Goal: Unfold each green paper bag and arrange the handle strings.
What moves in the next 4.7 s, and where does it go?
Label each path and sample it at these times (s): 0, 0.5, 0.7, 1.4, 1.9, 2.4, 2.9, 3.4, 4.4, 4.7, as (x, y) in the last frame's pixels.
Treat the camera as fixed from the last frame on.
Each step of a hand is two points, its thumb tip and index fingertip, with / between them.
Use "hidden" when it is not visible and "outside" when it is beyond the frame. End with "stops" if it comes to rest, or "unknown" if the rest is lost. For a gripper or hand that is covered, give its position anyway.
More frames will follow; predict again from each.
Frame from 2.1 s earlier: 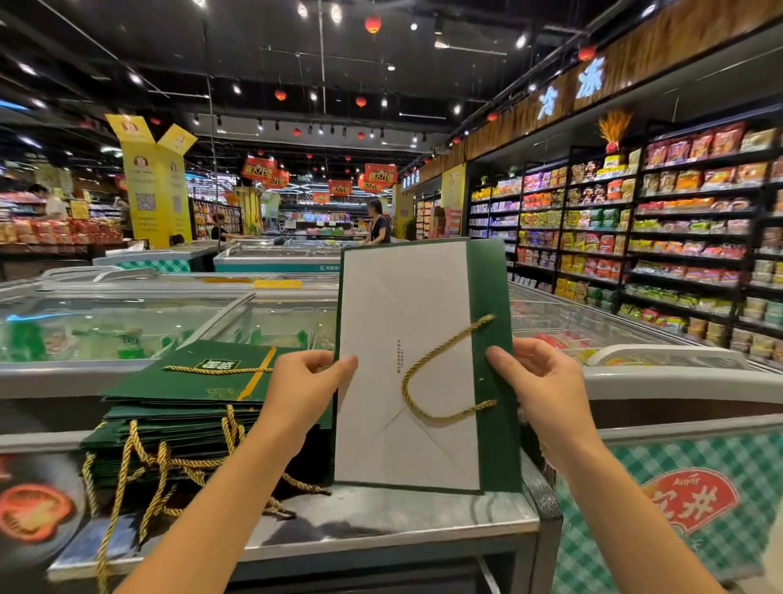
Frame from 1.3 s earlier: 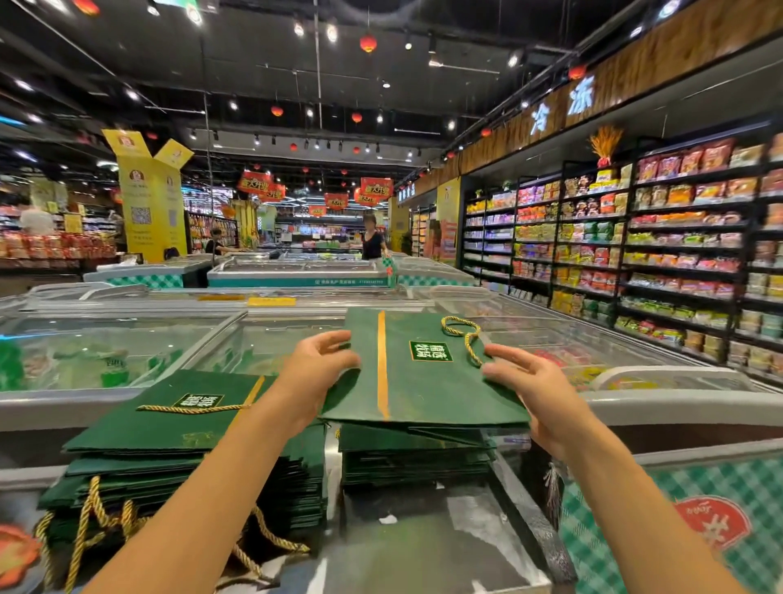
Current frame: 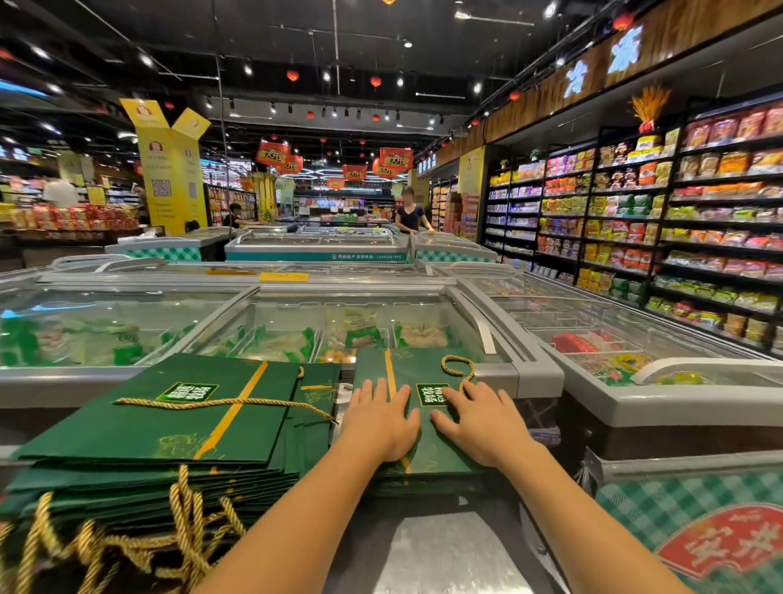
green paper bag with gold rope handles: (418, 402) (390, 438) stops
green paper bag with gold rope handles: (171, 408) (171, 408) (158, 420) (243, 395) (429, 462) (441, 515) (447, 535) (454, 553) (445, 580) (445, 589)
left hand: (415, 409)/(402, 387) (189, 399)/(145, 405) (132, 409)/(57, 442) (157, 400)/(147, 372) (355, 492)/(338, 452) (365, 541)/(346, 511) (362, 538)/(338, 573) (364, 544)/(351, 526) (367, 551)/(357, 516) (369, 560)/(359, 525)
right hand: (435, 407)/(447, 389) (271, 411)/(306, 440) (225, 422)/(289, 452) (349, 419)/(370, 395) (522, 509)/(531, 482) (535, 549)/(561, 517) (531, 517)/(539, 526) (540, 496)/(526, 478) (391, 475)/(392, 476) (390, 486)/(386, 483)

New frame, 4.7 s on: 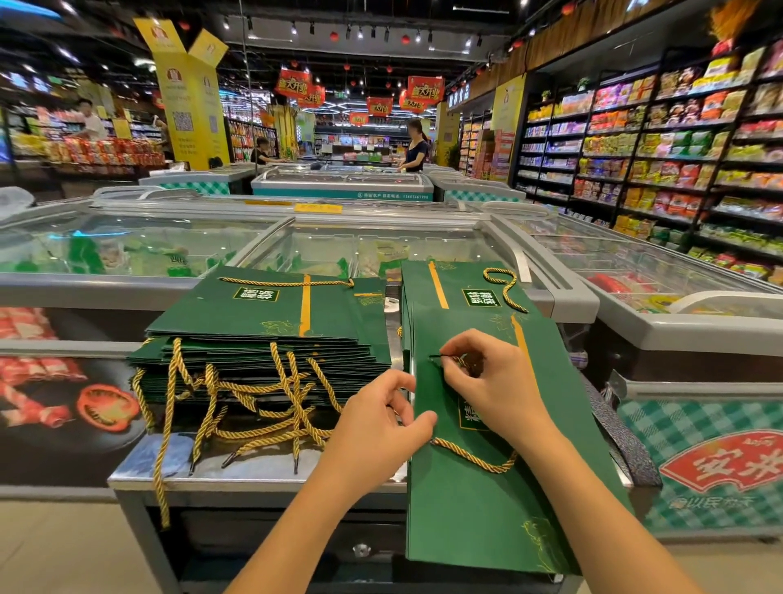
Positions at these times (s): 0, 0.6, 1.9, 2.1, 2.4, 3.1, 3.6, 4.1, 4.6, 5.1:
green paper bag with gold rope handles: (502, 426) (503, 430) (509, 419) (511, 418) (508, 420) (504, 435) (509, 433) (499, 432) (496, 432) (483, 416)
left hand: (433, 411)/(424, 385) (422, 392)/(433, 365) (446, 359)/(447, 365) (423, 355)/(422, 365) (412, 366)/(413, 379) (431, 414)/(419, 362) (427, 419)/(416, 351) (421, 414)/(411, 347) (419, 408)/(411, 347) (397, 391)/(398, 349)
right hand: (446, 363)/(444, 359) (448, 361)/(438, 353) (449, 352)/(452, 362) (451, 352)/(453, 358) (449, 353)/(450, 356) (449, 379)/(433, 367) (486, 380)/(515, 346) (510, 379)/(523, 369) (522, 363)/(526, 371) (515, 380)/(533, 353)

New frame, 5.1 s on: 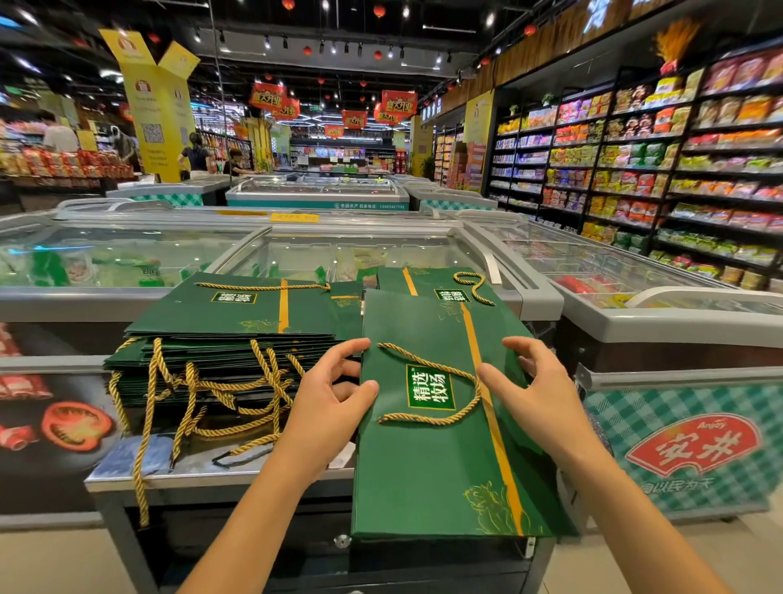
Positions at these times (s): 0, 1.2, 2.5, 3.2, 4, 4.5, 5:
green paper bag with gold rope handles: (453, 402) (485, 362) (444, 399) (449, 397) (442, 410) (442, 406) (447, 403)
left hand: (373, 382)/(372, 342) (454, 277)/(478, 239) (393, 386)/(412, 386) (457, 453)/(456, 454) (494, 348)/(499, 348) (488, 343)/(494, 338) (491, 338)/(494, 332)
right hand: (481, 367)/(497, 342) (504, 281)/(487, 286) (479, 405)/(485, 407) (488, 410)/(495, 412) (530, 354)/(514, 342) (523, 346)/(513, 333) (524, 344)/(512, 323)

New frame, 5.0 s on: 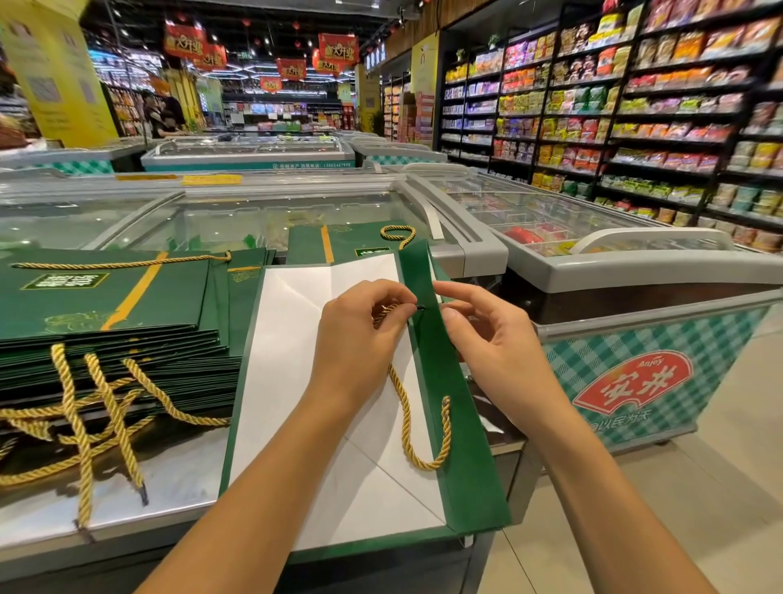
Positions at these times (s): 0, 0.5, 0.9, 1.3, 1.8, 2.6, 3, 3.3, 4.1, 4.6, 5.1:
green paper bag with gold rope handles: (357, 392) (357, 392) (357, 393) (357, 394) (357, 404) (355, 401) (360, 406) (350, 402) (347, 408) (350, 406) (365, 354)
left hand: (409, 304)/(414, 297) (408, 304)/(413, 294) (412, 306)/(416, 294) (420, 304)/(419, 274) (422, 312)/(409, 280) (426, 317)/(425, 301) (421, 334)/(417, 322) (393, 322)/(396, 320) (312, 337)/(329, 331) (314, 329)/(320, 315) (339, 268)/(346, 260)
right hand: (447, 309)/(433, 284) (441, 309)/(425, 282) (439, 311)/(422, 279) (433, 317)/(419, 277) (426, 327)/(420, 287) (477, 302)/(468, 300) (429, 342)/(430, 292) (415, 349)/(418, 297) (409, 354)/(411, 301) (417, 352)/(435, 355) (405, 229)/(416, 221)

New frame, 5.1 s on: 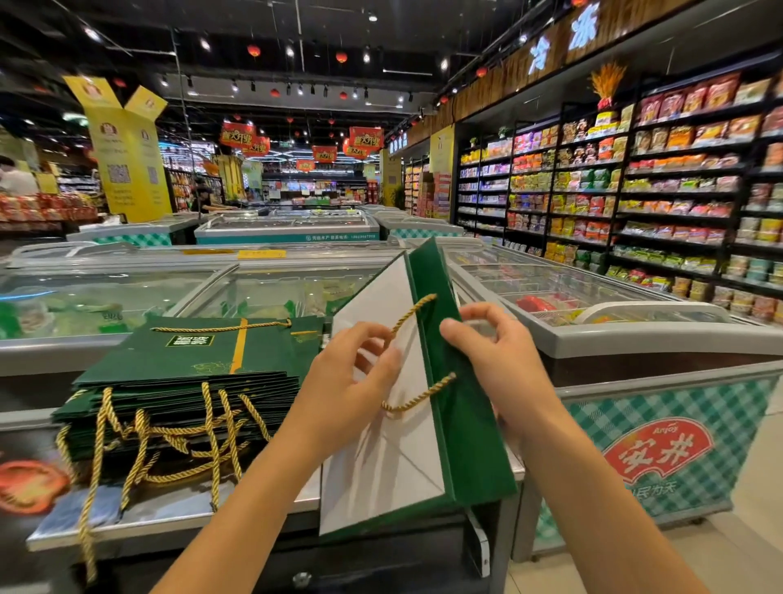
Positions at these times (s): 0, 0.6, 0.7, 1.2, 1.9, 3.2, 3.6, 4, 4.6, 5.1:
green paper bag with gold rope handles: (414, 392) (338, 357) (353, 362) (395, 341) (403, 319) (370, 317) stops
green paper bag with gold rope handles: (196, 348) (196, 348) (196, 348) (196, 348) (196, 348) (196, 348) (208, 351) (214, 343) (311, 312) (401, 377)
left hand: (398, 340)/(399, 334) (318, 334)/(330, 328) (318, 344)/(330, 340) (358, 339)/(349, 320) (373, 330)/(368, 320) (237, 323)/(229, 320) (134, 356)/(89, 393) (130, 353)/(116, 365) (211, 352)/(207, 348) (331, 404)/(325, 414)
right hand: (437, 318)/(443, 313) (388, 343)/(386, 311) (398, 356)/(408, 320) (431, 353)/(454, 326) (433, 326)/(441, 321) (281, 334)/(304, 360) (231, 362)/(288, 377) (239, 371)/(290, 372) (362, 354)/(387, 323) (453, 428)/(479, 400)

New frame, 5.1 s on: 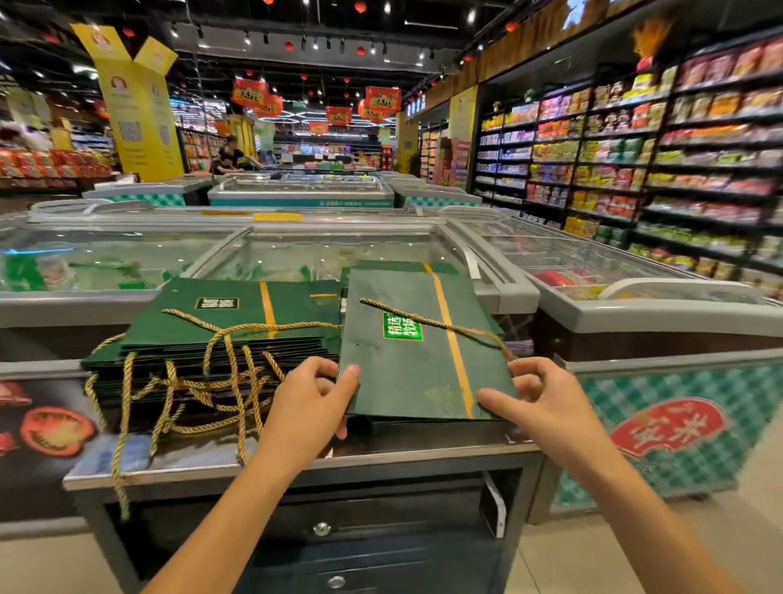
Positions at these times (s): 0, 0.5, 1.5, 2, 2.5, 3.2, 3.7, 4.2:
green paper bag with gold rope handles: (422, 343) (413, 347) (427, 378) (434, 383) (433, 386) (432, 389) (432, 394) (434, 385)
left hand: (355, 365)/(348, 375) (344, 379)/(332, 386) (353, 399)/(348, 368) (353, 406)/(350, 382) (349, 392)/(351, 380) (346, 402)/(353, 384) (354, 405)/(366, 380) (360, 382)/(383, 370)
right hand: (478, 395)/(505, 368) (548, 373)/(532, 347) (422, 351)/(414, 354) (373, 366)/(368, 364) (377, 373)/(376, 368) (375, 386)/(368, 381) (374, 396)/(360, 369) (375, 404)/(374, 382)

